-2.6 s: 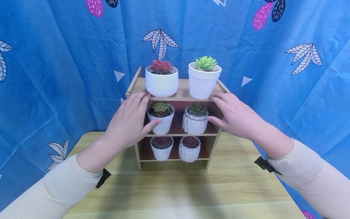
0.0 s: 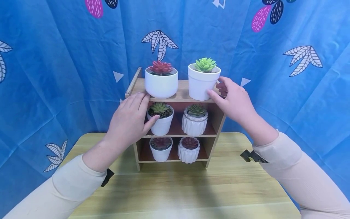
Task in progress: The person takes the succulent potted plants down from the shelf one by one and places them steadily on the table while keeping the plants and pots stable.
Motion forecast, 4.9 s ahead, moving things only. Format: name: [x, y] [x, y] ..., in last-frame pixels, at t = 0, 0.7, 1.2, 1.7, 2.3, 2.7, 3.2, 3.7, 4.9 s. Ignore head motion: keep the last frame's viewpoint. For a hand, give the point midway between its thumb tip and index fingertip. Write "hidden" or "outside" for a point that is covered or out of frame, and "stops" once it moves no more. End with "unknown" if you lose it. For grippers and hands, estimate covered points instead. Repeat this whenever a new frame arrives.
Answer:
bright green succulent in white rimmed pot: [203, 80] [203, 80] [203, 80] [203, 81] [203, 80] [203, 80] [205, 81] [207, 82] [224, 88]
right hand: [211, 84] [208, 79] [207, 78] [206, 78] [206, 79] [206, 78] [207, 79] [210, 80] [226, 85]

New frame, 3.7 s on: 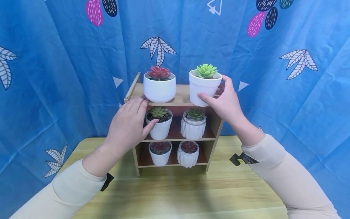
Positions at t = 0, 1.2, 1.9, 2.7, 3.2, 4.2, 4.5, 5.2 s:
bright green succulent in white rimmed pot: [205, 86] [220, 91] [235, 98] [241, 106] [245, 111] [243, 120] [241, 123] [235, 130]
right hand: [207, 84] [223, 89] [237, 97] [244, 105] [247, 110] [246, 120] [243, 123] [238, 129]

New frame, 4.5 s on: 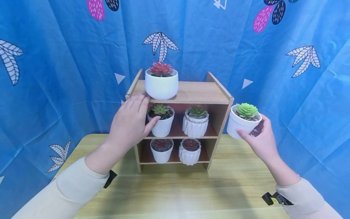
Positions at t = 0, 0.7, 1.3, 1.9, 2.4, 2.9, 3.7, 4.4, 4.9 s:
bright green succulent in white rimmed pot: [244, 122] [238, 128] [233, 135] [228, 141] [225, 147] [223, 149] [221, 153] stops
right hand: [246, 122] [241, 128] [234, 135] [229, 142] [225, 147] [223, 149] [221, 153] stops

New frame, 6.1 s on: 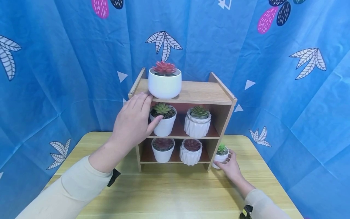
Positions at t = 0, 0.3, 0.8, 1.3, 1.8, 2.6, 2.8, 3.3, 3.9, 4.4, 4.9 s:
right hand: [220, 156] [220, 158] [221, 158] [221, 158] [222, 160] [226, 159] [227, 160] [228, 159] [228, 154] [229, 147] [226, 140]

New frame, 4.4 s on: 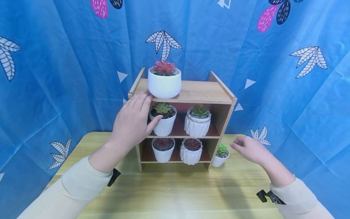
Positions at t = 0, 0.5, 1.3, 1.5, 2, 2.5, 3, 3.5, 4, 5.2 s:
right hand: [229, 146] [227, 139] [228, 130] [227, 128] [223, 120] [220, 113] [218, 106] [212, 101] [206, 99] [202, 100]

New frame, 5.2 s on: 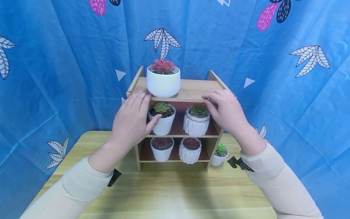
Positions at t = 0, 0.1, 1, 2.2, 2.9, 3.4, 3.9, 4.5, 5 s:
red succulent in round white pot: [164, 80] [164, 80] [164, 80] [164, 80] [164, 80] [163, 80] [163, 79] [160, 81] [156, 86]
left hand: [153, 106] [153, 106] [152, 105] [151, 88] [153, 77] [157, 75] [157, 76] [153, 76] [149, 81]

